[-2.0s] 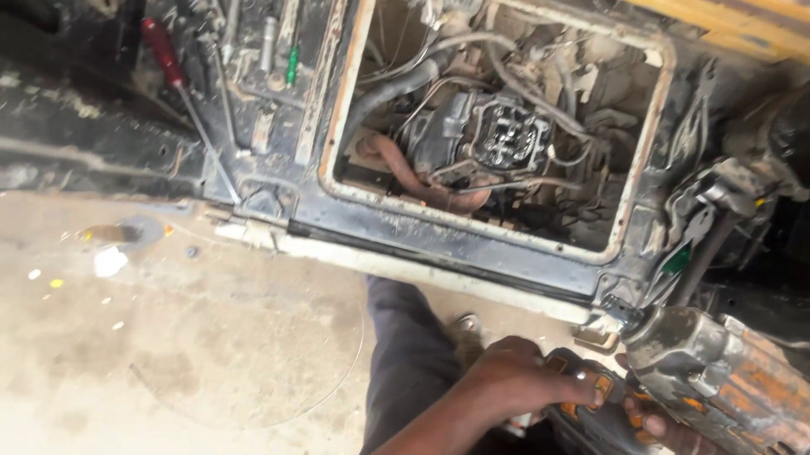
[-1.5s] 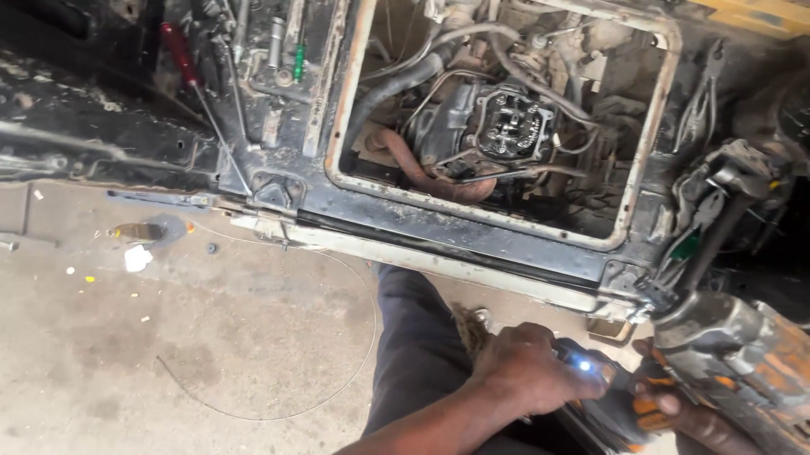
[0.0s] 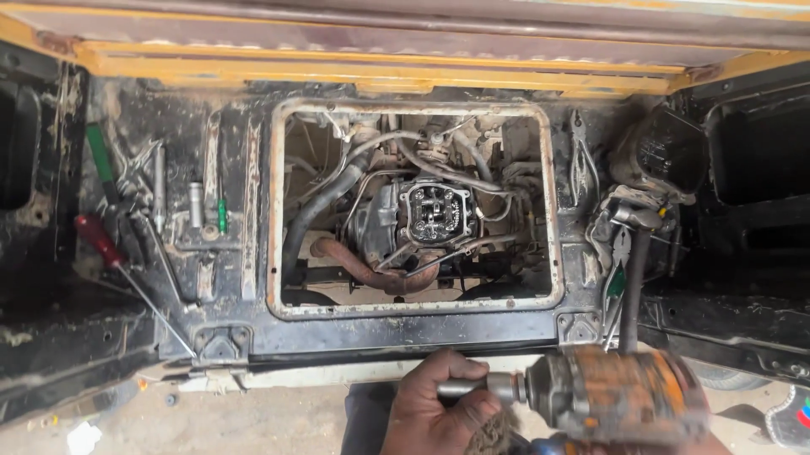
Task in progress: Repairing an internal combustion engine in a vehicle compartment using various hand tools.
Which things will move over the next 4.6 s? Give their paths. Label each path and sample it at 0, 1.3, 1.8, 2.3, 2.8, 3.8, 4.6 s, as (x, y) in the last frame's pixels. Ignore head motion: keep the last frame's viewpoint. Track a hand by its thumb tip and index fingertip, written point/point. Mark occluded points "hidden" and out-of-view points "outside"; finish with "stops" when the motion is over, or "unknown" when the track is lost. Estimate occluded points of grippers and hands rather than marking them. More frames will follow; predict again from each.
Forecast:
orange cordless impact wrench: (607, 398) (519, 225) (524, 245) (548, 130) (539, 98) (551, 97) (553, 91)
deep steel socket with orange ring: (483, 387) (467, 197) (473, 183) (498, 174) (528, 163) (517, 161) (526, 155)
right hand: (639, 414)/(624, 372) (498, 218)/(510, 223) (513, 213)/(509, 224) (545, 170)/(572, 139) (538, 123)/(560, 100) (527, 141)/(575, 129) (530, 134)/(580, 117)

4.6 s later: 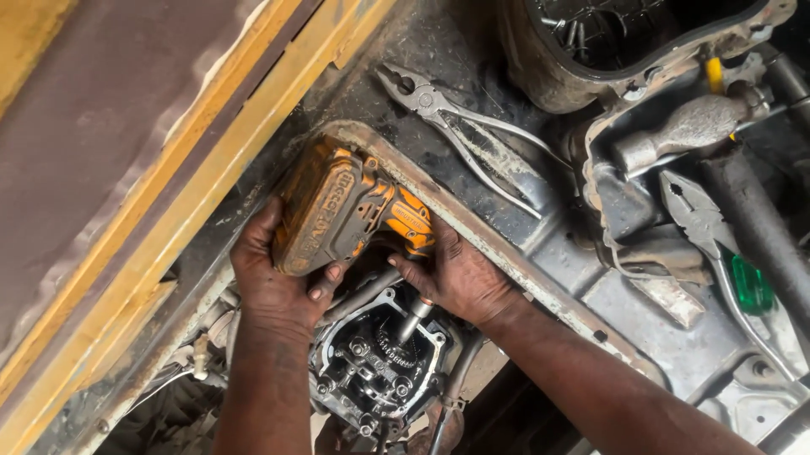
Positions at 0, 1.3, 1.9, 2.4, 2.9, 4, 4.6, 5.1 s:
orange cordless impact wrench: (354, 215) (366, 219) (360, 217) (359, 216) (358, 213) (356, 204) (337, 202) (362, 211)
deep steel socket with orange ring: (414, 318) (403, 308) (401, 304) (401, 300) (398, 299) (401, 300) (394, 306) (395, 316)
left hand: (268, 187)/(315, 191) (412, 354)/(362, 305) (413, 347)/(361, 307) (413, 344)/(360, 305) (410, 343)/(359, 306) (409, 342)/(361, 311) (352, 242)/(251, 201) (346, 206)/(280, 168)
right hand: (397, 268)/(435, 185) (406, 256)/(445, 188) (404, 248)/(426, 196) (404, 250)/(427, 196) (402, 248)/(427, 193) (402, 244)/(422, 194) (395, 266)/(417, 188) (409, 275)/(462, 251)

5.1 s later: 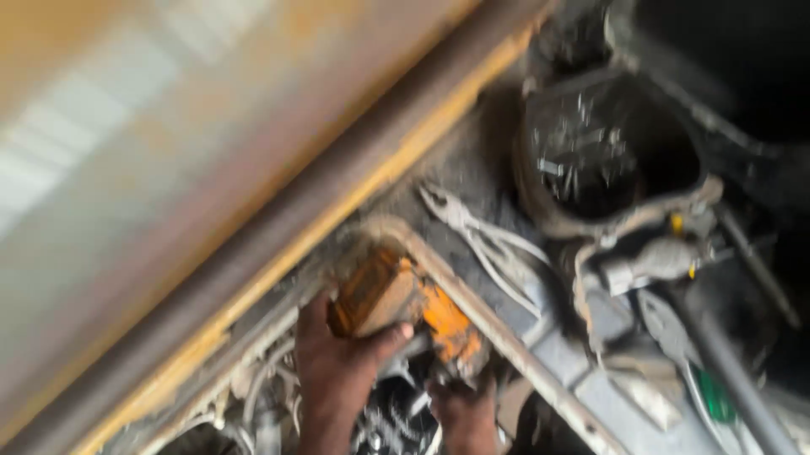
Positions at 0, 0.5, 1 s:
orange cordless impact wrench: (405, 307) (408, 349) (402, 305)
deep steel socket with orange ring: (420, 402) (429, 415) (423, 380)
left hand: (405, 320)/(349, 277) (401, 369)/(339, 325) (390, 334)/(340, 289)
right hand: (437, 364)/(486, 343) (440, 378)/(472, 362) (436, 352)/(467, 345)

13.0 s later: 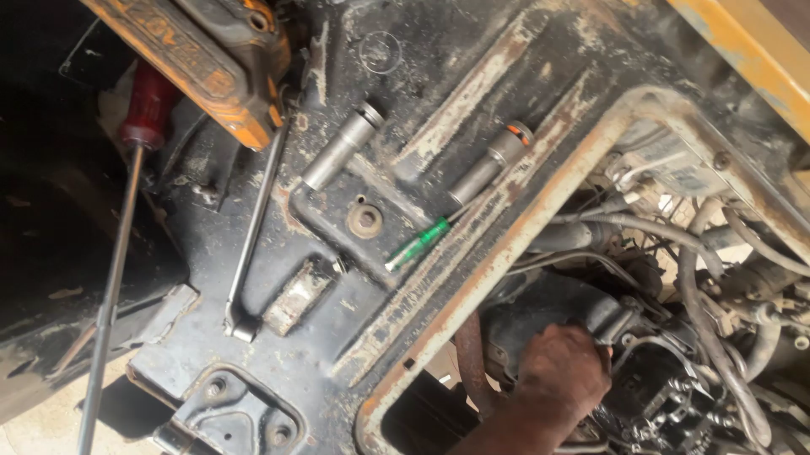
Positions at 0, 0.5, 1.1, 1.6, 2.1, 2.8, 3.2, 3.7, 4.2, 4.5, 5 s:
left hand: (599, 362)/(575, 364) (576, 356)/(560, 343) (550, 375)/(557, 360) (559, 368)/(545, 370) (542, 374)/(519, 368) (540, 378)/(542, 363) (547, 371)/(537, 361) (556, 380)/(541, 354) (519, 367)/(529, 354) (554, 369)/(534, 359) (558, 371)/(534, 372)

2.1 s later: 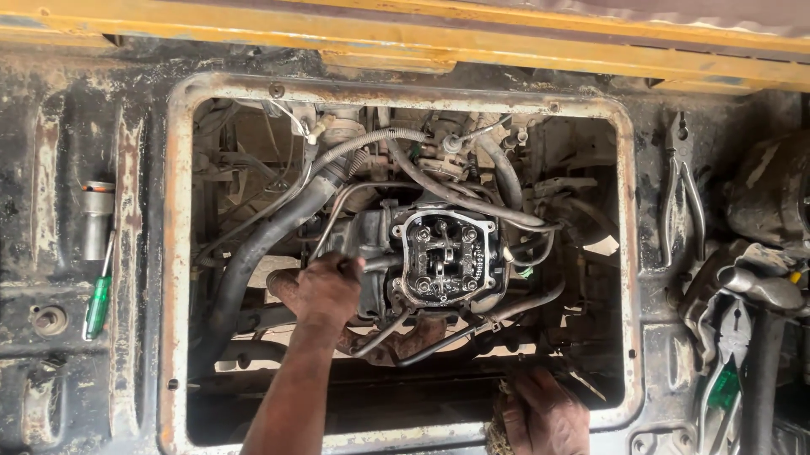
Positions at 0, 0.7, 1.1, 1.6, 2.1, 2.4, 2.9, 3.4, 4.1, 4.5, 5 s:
left hand: (357, 266)/(346, 274) (355, 270)/(356, 258) (356, 261)/(354, 260) (360, 263)/(347, 253) (358, 273)/(360, 258) (354, 256)/(346, 260) (358, 255)/(355, 269) (364, 270)/(350, 256) (363, 261)/(359, 273) (362, 260)/(354, 265) (370, 257)/(359, 270)

